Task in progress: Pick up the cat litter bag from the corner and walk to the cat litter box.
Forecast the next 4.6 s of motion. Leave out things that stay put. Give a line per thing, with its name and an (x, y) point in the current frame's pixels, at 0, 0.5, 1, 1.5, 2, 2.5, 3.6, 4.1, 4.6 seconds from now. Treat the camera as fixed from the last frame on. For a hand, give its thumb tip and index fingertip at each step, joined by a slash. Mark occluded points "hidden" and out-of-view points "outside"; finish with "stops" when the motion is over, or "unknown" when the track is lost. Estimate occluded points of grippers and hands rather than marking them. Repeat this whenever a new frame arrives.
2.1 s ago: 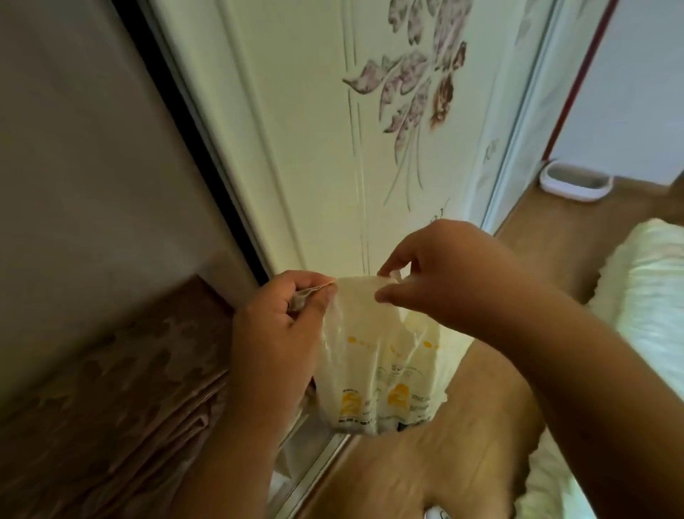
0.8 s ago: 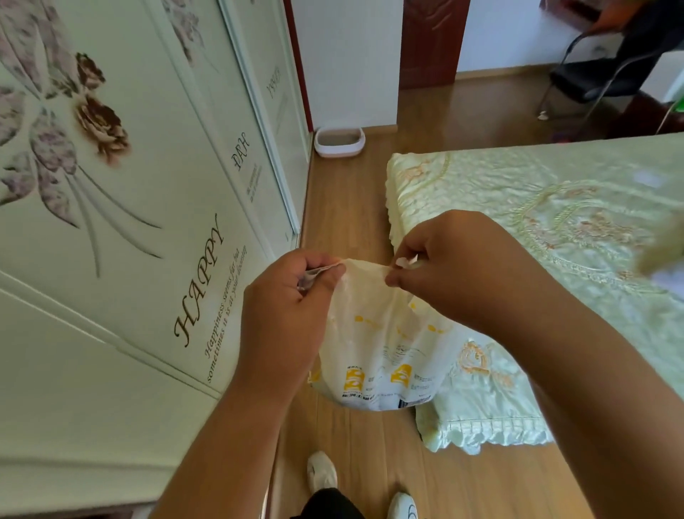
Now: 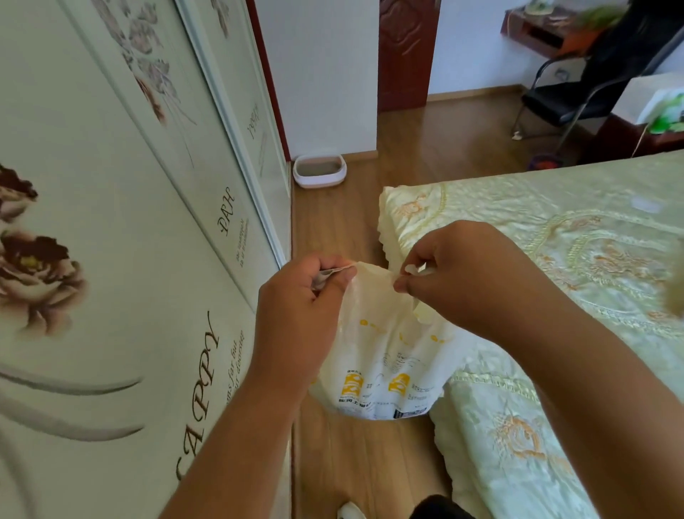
pale yellow cat litter bag: (385, 348) (355, 229) (359, 156) (335, 116) (324, 89) (332, 69) (314, 66) (320, 66) (320, 80)
left hand: (349, 267)/(351, 265) (325, 174)/(325, 172) (330, 124)/(332, 120) (318, 86)/(318, 83) (313, 66)/(314, 63) (316, 55)/(317, 53) (307, 56)/(308, 54) (311, 59)/(312, 58) (314, 76)/(315, 77)
right hand: (396, 275)/(402, 281) (357, 181)/(368, 183) (354, 126)/(360, 131) (337, 90)/(342, 93) (328, 71)/(331, 75) (331, 55)/(335, 55) (318, 58)/(320, 61) (322, 59)/(324, 62) (324, 74)/(325, 77)

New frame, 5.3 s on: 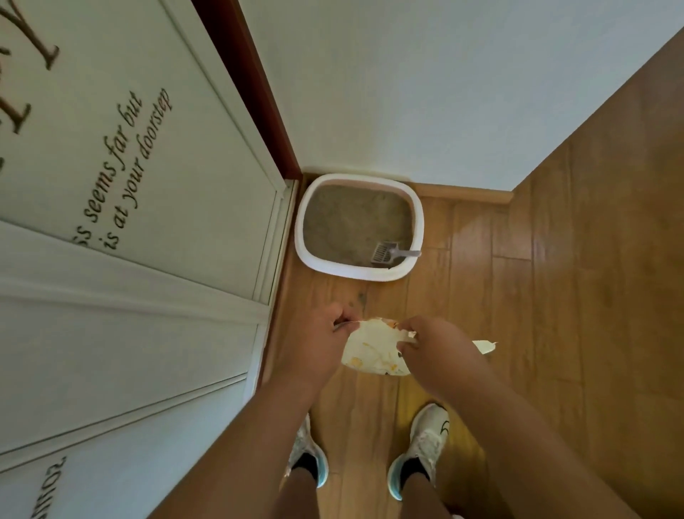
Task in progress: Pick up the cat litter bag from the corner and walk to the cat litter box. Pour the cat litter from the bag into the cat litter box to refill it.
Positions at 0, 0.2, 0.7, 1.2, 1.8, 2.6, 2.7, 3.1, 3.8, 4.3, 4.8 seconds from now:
pale yellow cat litter bag: (378, 347) (378, 341) (370, 325) (375, 311) (378, 310) (380, 300) (381, 296) (382, 293) (382, 305) stops
left hand: (355, 319)/(360, 319) (357, 325)/(360, 324) (350, 311)/(354, 312) (356, 312)/(363, 292) (353, 310)/(354, 296) (359, 261)/(363, 261) (357, 254)/(360, 254) (360, 249)/(364, 246) (364, 275)/(389, 247) (399, 285)/(400, 279) (406, 288)/(401, 278)
right hand: (402, 336)/(398, 318) (398, 338)/(393, 325) (388, 322)/(387, 316) (394, 307)/(385, 287) (400, 327)/(403, 293) (412, 282)/(414, 280) (415, 276)/(417, 276) (414, 267)/(415, 260) (406, 275)/(409, 271) (399, 279)/(410, 256) (406, 276)/(408, 275)

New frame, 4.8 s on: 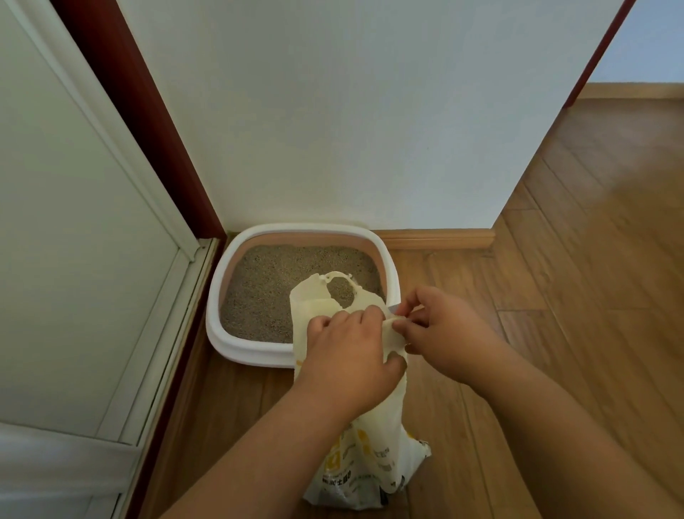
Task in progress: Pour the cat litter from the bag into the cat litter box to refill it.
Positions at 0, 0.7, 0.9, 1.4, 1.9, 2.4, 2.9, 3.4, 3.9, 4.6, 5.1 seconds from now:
pale yellow cat litter bag: (358, 396) (346, 412) (327, 409) (351, 359) (323, 326) (309, 318) (341, 312) (361, 310) (348, 320) (358, 326) (364, 325)
left hand: (396, 342)/(384, 327) (401, 324)/(386, 363) (393, 320)/(375, 363) (379, 239)/(343, 291) (334, 166)/(295, 223) (272, 148)/(246, 214) (292, 161)/(279, 205) (303, 169)/(299, 197) (279, 195)/(280, 215) (267, 214)/(276, 227) (269, 214)/(272, 226)
right hand: (391, 319)/(395, 316) (418, 326)/(396, 326) (426, 374)/(391, 337) (365, 413)/(364, 345) (375, 437)/(376, 352) (366, 372)/(371, 342) (409, 342)/(403, 346) (441, 337)/(430, 341) (433, 333)/(424, 339) (433, 326)/(436, 337) (431, 321)/(434, 332)

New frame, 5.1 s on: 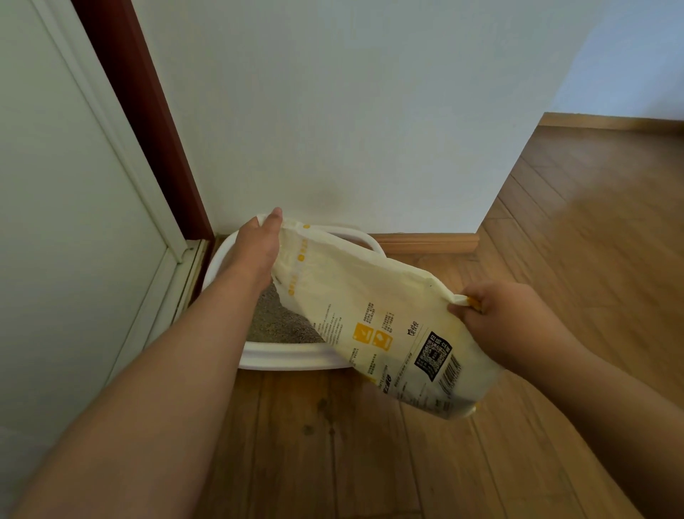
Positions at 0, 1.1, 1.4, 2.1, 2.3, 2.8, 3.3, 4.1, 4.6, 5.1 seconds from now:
pale yellow cat litter bag: (379, 314) (387, 315) (386, 315) (393, 314) (396, 313) (405, 308) (405, 308) (394, 309) (392, 310) (415, 326)
left hand: (278, 205)/(276, 220) (280, 214)/(270, 229) (280, 214)/(270, 229) (279, 214)/(263, 230) (290, 222)/(268, 235) (301, 256)/(304, 256) (306, 273)/(309, 241) (311, 252)/(322, 226) (329, 202)/(330, 216) (387, 198)/(381, 229)
right hand: (453, 302)/(455, 314) (461, 293)/(471, 308) (460, 290)/(472, 308) (465, 279)/(473, 293) (467, 278)/(481, 294) (476, 274)/(483, 285) (481, 277)/(492, 290) (460, 295)/(470, 303) (456, 306)/(469, 316) (487, 350)/(478, 351)

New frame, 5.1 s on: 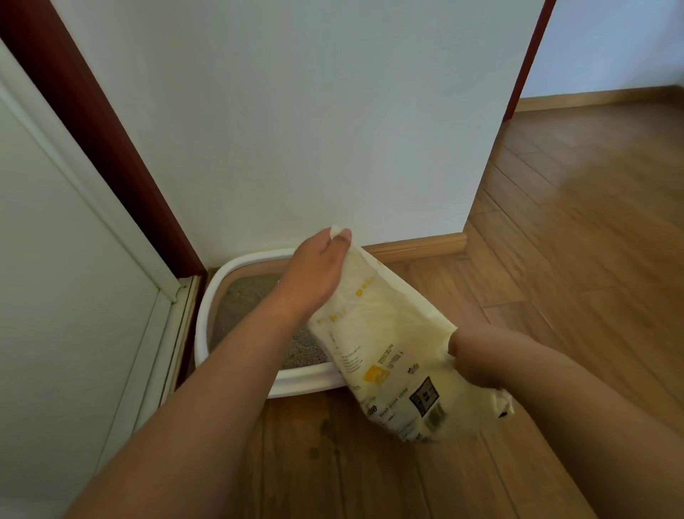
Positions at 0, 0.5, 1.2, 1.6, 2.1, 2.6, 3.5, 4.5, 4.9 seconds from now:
pale yellow cat litter bag: (390, 345) (410, 354) (394, 356) (404, 357) (406, 353) (421, 327) (428, 329) (428, 340) (439, 337)
left hand: (345, 226)/(343, 256) (391, 244)/(390, 270) (339, 307)/(342, 275) (332, 309)/(327, 265) (326, 280)/(329, 282) (354, 261)/(361, 264) (358, 314)/(358, 306) (373, 312)/(362, 302) (386, 303)/(393, 306)
right hand: (466, 358)/(461, 359) (392, 294)/(397, 259) (394, 282)/(394, 286) (414, 283)/(412, 285) (423, 256)/(422, 263) (460, 238)/(454, 238) (481, 251)/(478, 251) (486, 279)/(479, 273) (480, 273)/(472, 274)

